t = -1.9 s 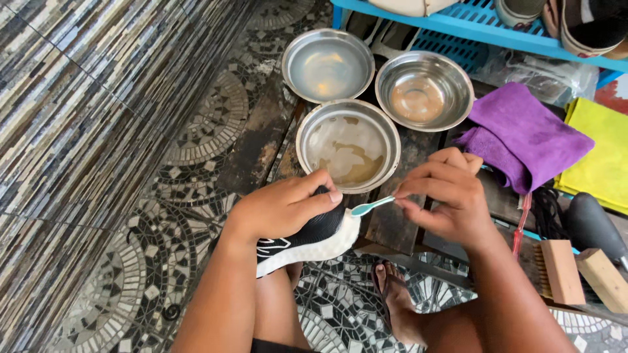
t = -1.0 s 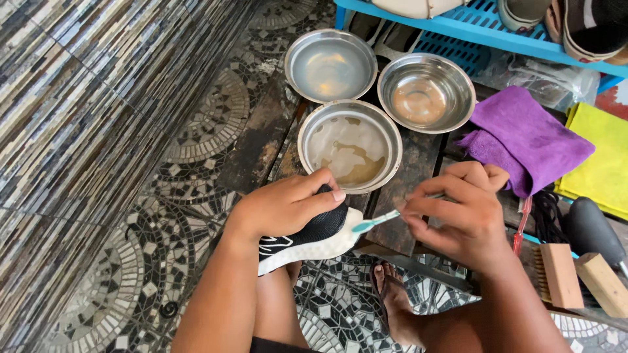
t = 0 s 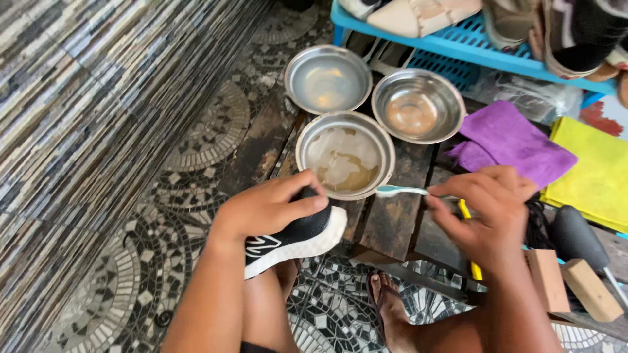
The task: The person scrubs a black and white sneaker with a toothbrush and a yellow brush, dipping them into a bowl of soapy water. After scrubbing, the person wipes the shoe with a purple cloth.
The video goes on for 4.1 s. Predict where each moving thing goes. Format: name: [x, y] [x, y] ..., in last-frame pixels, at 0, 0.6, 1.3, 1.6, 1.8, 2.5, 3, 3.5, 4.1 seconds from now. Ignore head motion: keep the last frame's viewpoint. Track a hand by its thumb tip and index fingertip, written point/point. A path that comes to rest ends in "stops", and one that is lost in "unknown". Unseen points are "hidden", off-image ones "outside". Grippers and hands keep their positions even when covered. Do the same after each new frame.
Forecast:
black and white sneaker: [292, 240] [263, 226] [290, 243] [288, 236] [288, 235] [297, 235] [297, 237] [294, 236] [301, 235]
white and teal toothbrush: [417, 191] [420, 188] [377, 166] [374, 169] [379, 168] [401, 187] [410, 172] [417, 183] [469, 222]
left hand: [324, 201]/[321, 202] [276, 244]/[285, 160] [283, 172]/[312, 192] [280, 163]/[309, 186] [280, 162]/[310, 185] [294, 164]/[320, 188] [296, 167]/[322, 189] [290, 167]/[327, 193] [296, 164]/[337, 193]
right hand: [427, 195]/[436, 193] [412, 172]/[412, 169] [380, 159]/[385, 159] [384, 154]/[386, 159] [384, 158]/[386, 161] [407, 191]/[416, 186] [405, 188]/[413, 190] [402, 191]/[412, 204] [439, 221]/[449, 236]

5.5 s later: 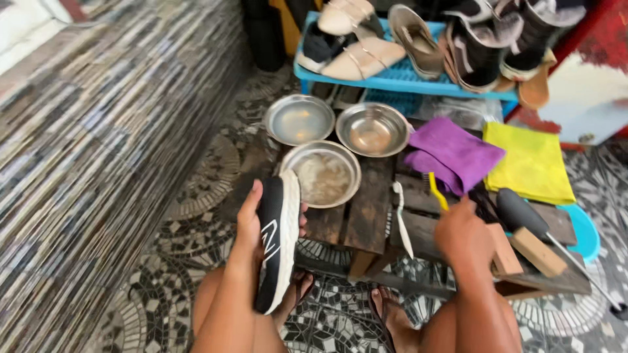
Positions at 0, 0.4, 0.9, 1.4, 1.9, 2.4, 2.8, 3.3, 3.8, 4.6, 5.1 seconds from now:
black and white sneaker: [279, 240] [272, 220] [259, 206] [259, 209] [262, 206] [272, 234] [278, 244] [256, 255] [264, 263] [288, 249] [285, 249]
yellow brush: [442, 200] [375, 171] [308, 119] [301, 80] [306, 124] [332, 160] [343, 165] [327, 178] [310, 193] [314, 177] [307, 175]
left hand: [256, 180]/[302, 200] [258, 162]/[288, 179] [241, 150]/[275, 166] [238, 152]/[274, 169] [246, 148]/[277, 169] [281, 180]/[282, 186] [290, 197]/[292, 200] [286, 219]/[292, 221] [290, 230]/[271, 211] [286, 222]/[286, 215] [290, 217]/[285, 220]
right hand: [451, 219]/[469, 207] [386, 181]/[393, 173] [325, 120]/[327, 122] [318, 94]/[327, 91] [318, 131]/[327, 135] [353, 172]/[356, 170] [363, 175]/[358, 170] [343, 189]/[340, 184] [325, 207]/[328, 205] [333, 209]/[338, 205] [332, 209]/[338, 205]

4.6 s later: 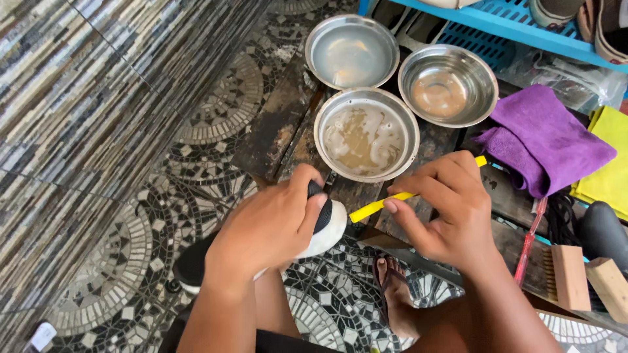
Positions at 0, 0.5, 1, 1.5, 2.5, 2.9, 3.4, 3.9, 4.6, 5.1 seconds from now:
black and white sneaker: [312, 233] [310, 233] [334, 240] [339, 257] [331, 254] [328, 252] [331, 259] [333, 265] stops
yellow brush: [410, 193] [410, 195] [453, 189] [463, 197] [439, 205] [437, 191] [430, 186] [416, 194] [406, 189] [402, 186]
left hand: [317, 201]/[316, 187] [323, 195]/[315, 193] [355, 173]/[354, 183] [355, 206]/[378, 211] [368, 195]/[357, 226] [362, 193]/[359, 222] [368, 203]/[344, 226] [371, 215]/[370, 241] [370, 214]/[369, 240] [371, 219]/[372, 244]
right hand: [385, 200]/[391, 194] [386, 203]/[392, 195] [434, 189]/[440, 190] [448, 195]/[447, 199] [403, 214]/[421, 209] [405, 196]/[422, 191] [402, 193]/[415, 191] [391, 207]/[404, 207] [388, 199]/[393, 201] [382, 194]/[393, 197]

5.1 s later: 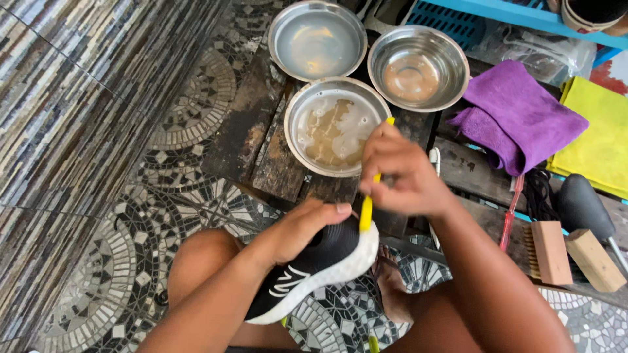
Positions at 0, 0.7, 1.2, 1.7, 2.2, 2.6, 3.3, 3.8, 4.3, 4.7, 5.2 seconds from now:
black and white sneaker: [314, 267] [310, 262] [310, 261] [305, 259] [307, 254] [307, 255] [307, 252] [307, 250] [306, 251] [302, 245] [301, 244]
yellow brush: [376, 179] [389, 177] [396, 189] [397, 198] [397, 203] [408, 189] [404, 206] [413, 197] [386, 220] [415, 205] [394, 219]
left hand: [349, 215]/[353, 240] [342, 207]/[345, 232] [339, 203]/[343, 224] [334, 195]/[345, 208] [331, 189]/[343, 204] [335, 193]/[343, 211] [333, 186]/[322, 216] [329, 181]/[340, 203] [329, 182]/[332, 207] [317, 174]/[339, 187] [311, 168]/[337, 185]
right hand: [356, 190]/[368, 191] [367, 187]/[377, 188] [372, 200]/[379, 202] [366, 209]/[381, 210] [364, 213]/[381, 212] [376, 198]/[391, 199] [369, 211]/[386, 214] [377, 199]/[393, 197] [346, 232]/[363, 232] [374, 209]/[392, 206] [350, 227]/[367, 229]

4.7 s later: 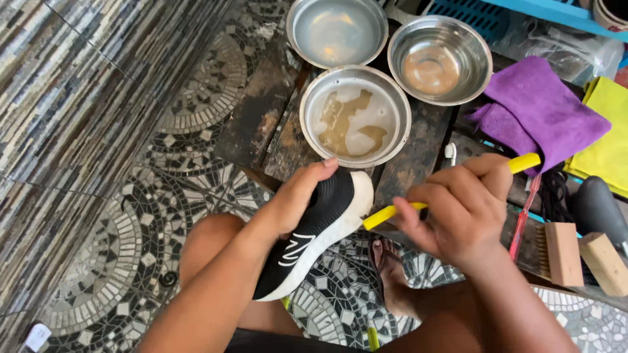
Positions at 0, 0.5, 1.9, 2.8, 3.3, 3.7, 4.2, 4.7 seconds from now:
black and white sneaker: [314, 233] [313, 232] [311, 236] [315, 234] [310, 234] [313, 236] [315, 244] [319, 250]
yellow brush: [437, 198] [412, 211] [393, 208] [422, 187] [426, 186] [425, 180] [421, 174] [420, 177]
left hand: [333, 162]/[354, 177] [327, 156]/[352, 175] [353, 155]/[362, 172] [337, 154]/[347, 172] [325, 153]/[332, 174] [335, 158]/[346, 175] [345, 176]/[353, 188] [357, 196]/[371, 213]
right hand: [394, 200]/[411, 198] [366, 218]/[383, 221] [354, 218]/[367, 216] [387, 194]/[397, 196] [390, 192]/[406, 192] [393, 184]/[402, 185] [393, 180]/[402, 180] [395, 184]/[404, 185]

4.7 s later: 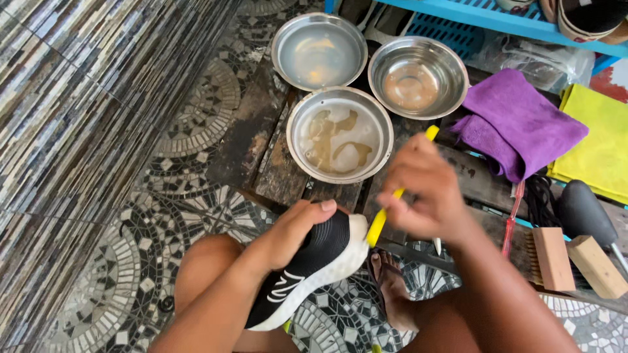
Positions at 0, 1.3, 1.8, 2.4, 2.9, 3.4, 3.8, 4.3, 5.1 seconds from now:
black and white sneaker: [309, 269] [312, 275] [311, 278] [309, 272] [313, 278] [317, 287] stops
yellow brush: [399, 192] [407, 204] [398, 225] [430, 177] [391, 208] [378, 217] [381, 199] [378, 199] [385, 197]
left hand: [343, 214]/[359, 229] [347, 217]/[346, 253] [350, 220]/[348, 253] [335, 210]/[357, 232] [345, 221]/[346, 248] [351, 230]/[363, 249] [344, 240]/[367, 247] [347, 239]/[363, 249] [341, 235]/[359, 242]
right hand: [375, 200]/[387, 201] [375, 209]/[399, 214] [369, 232]/[394, 237] [404, 170]/[423, 190] [363, 207]/[385, 218] [350, 220]/[372, 233] [360, 190]/[386, 201] [358, 189]/[376, 205] [363, 188]/[384, 205]

